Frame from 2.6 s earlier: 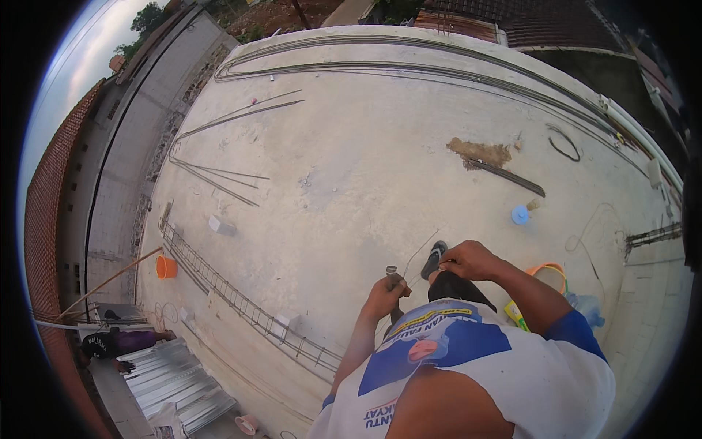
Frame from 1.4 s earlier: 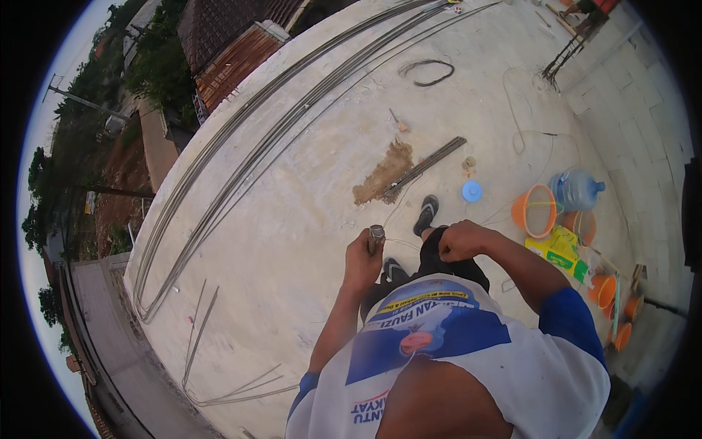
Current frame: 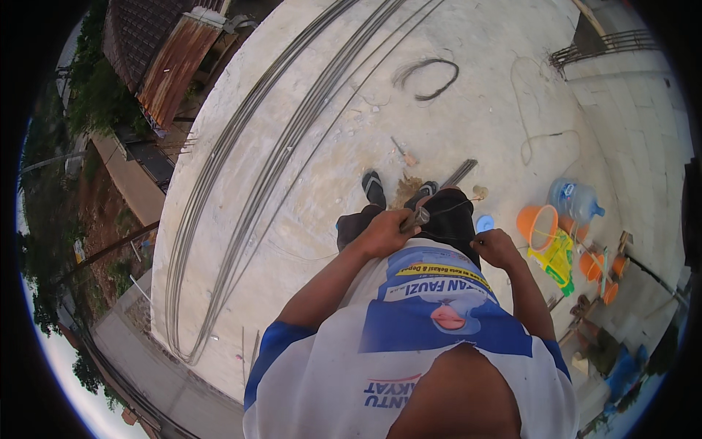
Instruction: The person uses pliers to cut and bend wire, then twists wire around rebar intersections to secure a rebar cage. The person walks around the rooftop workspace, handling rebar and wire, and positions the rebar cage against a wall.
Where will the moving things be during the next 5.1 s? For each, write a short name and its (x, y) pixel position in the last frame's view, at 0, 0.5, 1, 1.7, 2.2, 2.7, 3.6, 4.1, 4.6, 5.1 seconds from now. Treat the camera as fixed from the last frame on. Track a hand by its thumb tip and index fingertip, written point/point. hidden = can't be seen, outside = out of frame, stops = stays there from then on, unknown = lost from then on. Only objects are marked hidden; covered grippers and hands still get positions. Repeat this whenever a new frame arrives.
metal pliers: (415, 219) (424, 196) (461, 154) (509, 120) (508, 82) (508, 12) outside outside hidden hidden
thin piece of tie wire: (444, 237) (456, 219) (507, 147) (552, 125) (554, 112) (564, 55) outside outside hidden hidden
left hand: (413, 230)/(413, 222) (425, 203)/(417, 198) (464, 157)/(455, 155) (511, 129)/(501, 126) (518, 85)/(510, 91) (518, 19)/(507, 18) outside outside unknown
right hand: (475, 244)/(478, 244) (489, 237)/(488, 238) (539, 147)/(534, 152) (583, 130)/(578, 135) (585, 135)/(579, 138) (599, 85)/(594, 87) (595, 6)/(593, 8) unknown

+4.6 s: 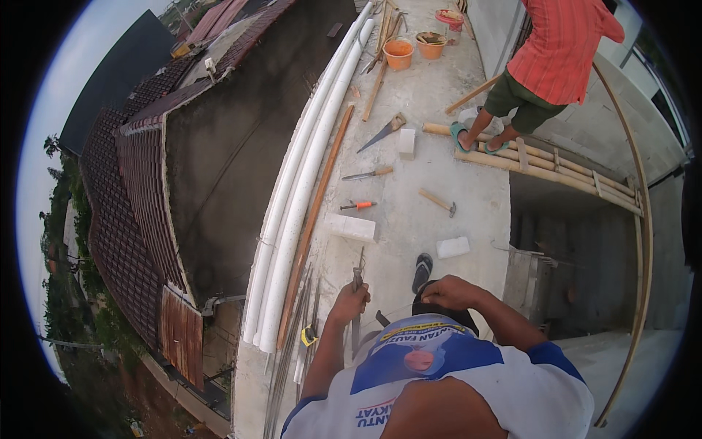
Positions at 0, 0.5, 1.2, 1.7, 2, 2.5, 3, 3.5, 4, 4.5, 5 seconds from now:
metal pliers: (356, 288) (393, 177) (379, 108) (378, 103) (374, 113) (381, 162) (381, 154) (382, 147) (382, 139) (363, 93) (362, 96)
thin piece of tie wire: (395, 308) (416, 171) (394, 101) (394, 94) (392, 93) hidden hidden hidden hidden (372, 78) (365, 76)
left hand: (366, 283)/(366, 294) (400, 178)/(399, 187) (382, 109)/(382, 115) (385, 98)/(383, 104) (380, 108)/(379, 115) (387, 156)/(389, 161) (398, 180)/(388, 187) (394, 170)/(382, 177) (387, 135)/(387, 142) (369, 89)/(371, 92) (367, 90)/(373, 95)
right hand: (428, 300)/(426, 300) (435, 159)/(435, 162) (413, 92)/(413, 95) (414, 83)/(417, 86) (402, 76)/(403, 80) (401, 104)/(402, 105) (389, 108)/(389, 106) (395, 116)/(397, 116) (432, 101)/(433, 102) (376, 66)/(374, 70) (362, 66)/(362, 67)

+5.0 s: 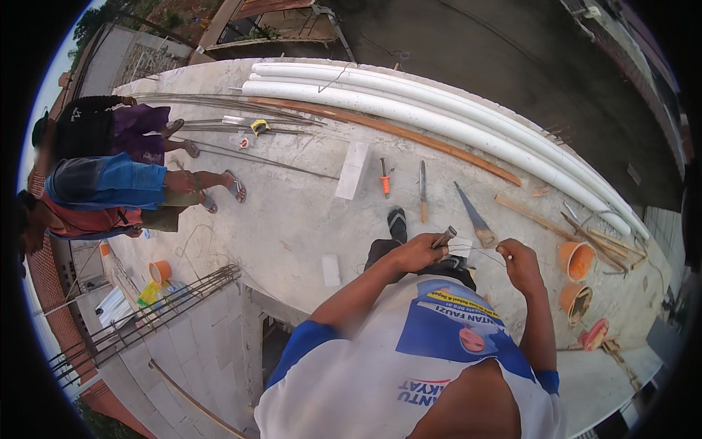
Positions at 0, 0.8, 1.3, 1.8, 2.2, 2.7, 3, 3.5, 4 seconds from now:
metal pliers: (443, 239) (343, 211) (258, 255) (216, 291) (213, 287) (193, 308) (173, 299) (148, 279) (134, 269)
thin piece of tie wire: (478, 250) (370, 197) (269, 219) (201, 264) (195, 260) (172, 276) (162, 267) (138, 241) (127, 251)
left hand: (447, 251)/(442, 254) (343, 220)/(349, 222) (260, 253)/(269, 252) (214, 288)/(222, 290) (212, 287)/(218, 288) (187, 302)/(195, 301) (169, 293)/(175, 294) (146, 274)/(150, 274) (132, 265)/(135, 264)
right hand: (501, 250)/(500, 247) (400, 189)/(402, 188) (281, 186)/(285, 182) (184, 234)/(188, 227) (178, 235)/(180, 233) (157, 245)/(161, 244) (158, 233)/(161, 231) (138, 216)/(141, 215) (120, 236)/(123, 235)

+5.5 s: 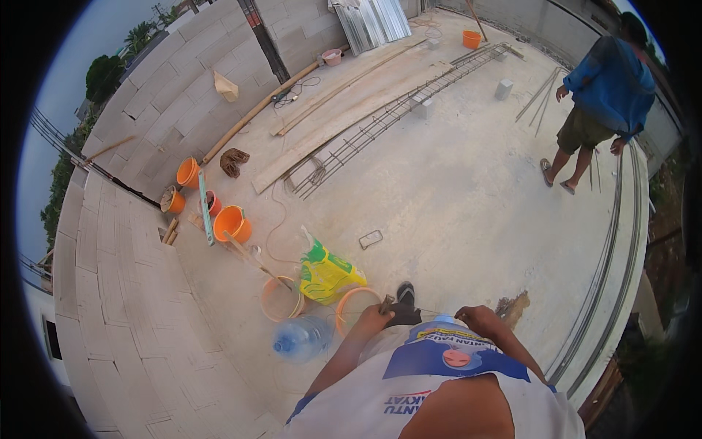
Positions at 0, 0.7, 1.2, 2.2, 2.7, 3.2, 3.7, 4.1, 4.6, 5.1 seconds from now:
metal pliers: (385, 306) (385, 175) (362, 180) (422, 176) (388, 149) (379, 137) (386, 105) (378, 98) (375, 83) (384, 71)
thin piece of tie wire: (426, 312) (426, 164) (378, 147) (387, 126) (391, 117) (394, 102) (393, 86) (382, 83) (391, 67) (408, 66)
left hand: (394, 313)/(389, 314) (392, 176)/(386, 185) (366, 173)/(367, 183) (402, 163)/(406, 165) (395, 145)/(397, 148) (387, 132)/(388, 139) (394, 101)/(394, 107) (381, 94)/(381, 99) (380, 79)/(381, 85) (391, 69)/(390, 73)
right hand: (463, 318)/(460, 317) (470, 135)/(469, 138) (435, 105)/(429, 107) (402, 91)/(404, 93) (401, 94)/(393, 97) (411, 76)/(409, 81) (407, 73)/(406, 78) (393, 69)/(393, 75) (403, 53)/(405, 58) (429, 62)/(431, 67)

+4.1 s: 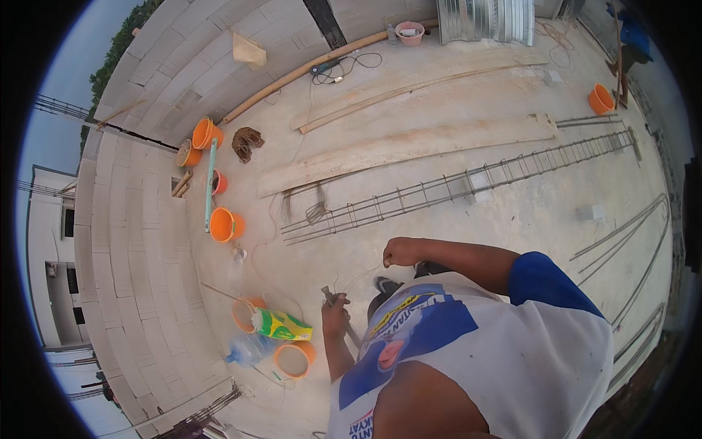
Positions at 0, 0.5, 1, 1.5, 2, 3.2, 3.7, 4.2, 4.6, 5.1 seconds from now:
metal pliers: (333, 304) (349, 268) (383, 244) (476, 235) (563, 234) (623, 176) (629, 175) (628, 176) (633, 182) (628, 185)
thin piece of tie wire: (360, 274) (396, 245) (430, 250) (513, 255) (580, 252) (638, 194) (646, 190) (639, 195) stops
left hand: (342, 297)/(345, 295) (360, 265)/(361, 269) (396, 247)/(392, 249) (488, 238)/(481, 240) (571, 241)/(564, 242) (627, 183)/(622, 182) (634, 179)/(629, 179) (632, 179)/(627, 179) (637, 186)/(632, 185) (632, 190)/(627, 189)
right hand: (388, 264)/(387, 266) (435, 232)/(434, 235) (464, 269)/(469, 263) (547, 271)/(538, 269) (591, 272)/(586, 273) (649, 212)/(645, 213) (660, 204)/(655, 206) (649, 220)/(645, 222) (642, 213)/(641, 214) (652, 209)/(649, 209)

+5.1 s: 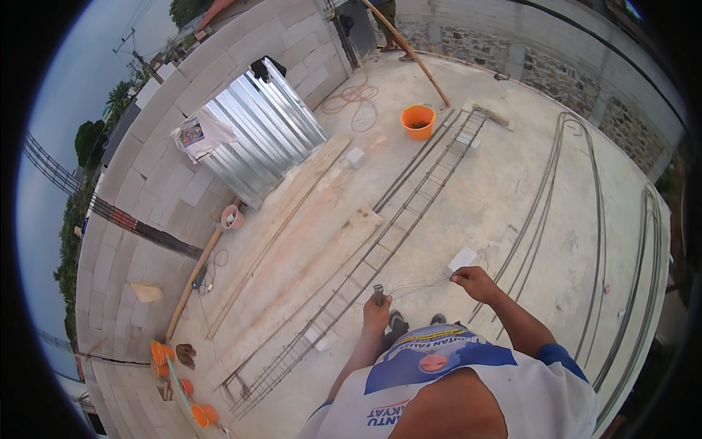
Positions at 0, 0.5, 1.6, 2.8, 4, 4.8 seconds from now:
metal pliers: (380, 297) (385, 294) (403, 296) (387, 313) (382, 316) (375, 321)
thin piece of tie wire: (419, 285) (415, 305) (423, 293) (410, 307) (403, 315) (392, 314)
left hand: (390, 297)/(386, 298) (394, 296)/(394, 299) (406, 301)/(405, 300) (390, 318)/(391, 316) (394, 320)/(395, 320) (382, 325)/(382, 323)
right hand: (453, 281)/(452, 281) (441, 311)/(439, 309) (446, 293)/(448, 287) (430, 298)/(432, 294) (429, 322)/(417, 316) (409, 310)/(410, 303)

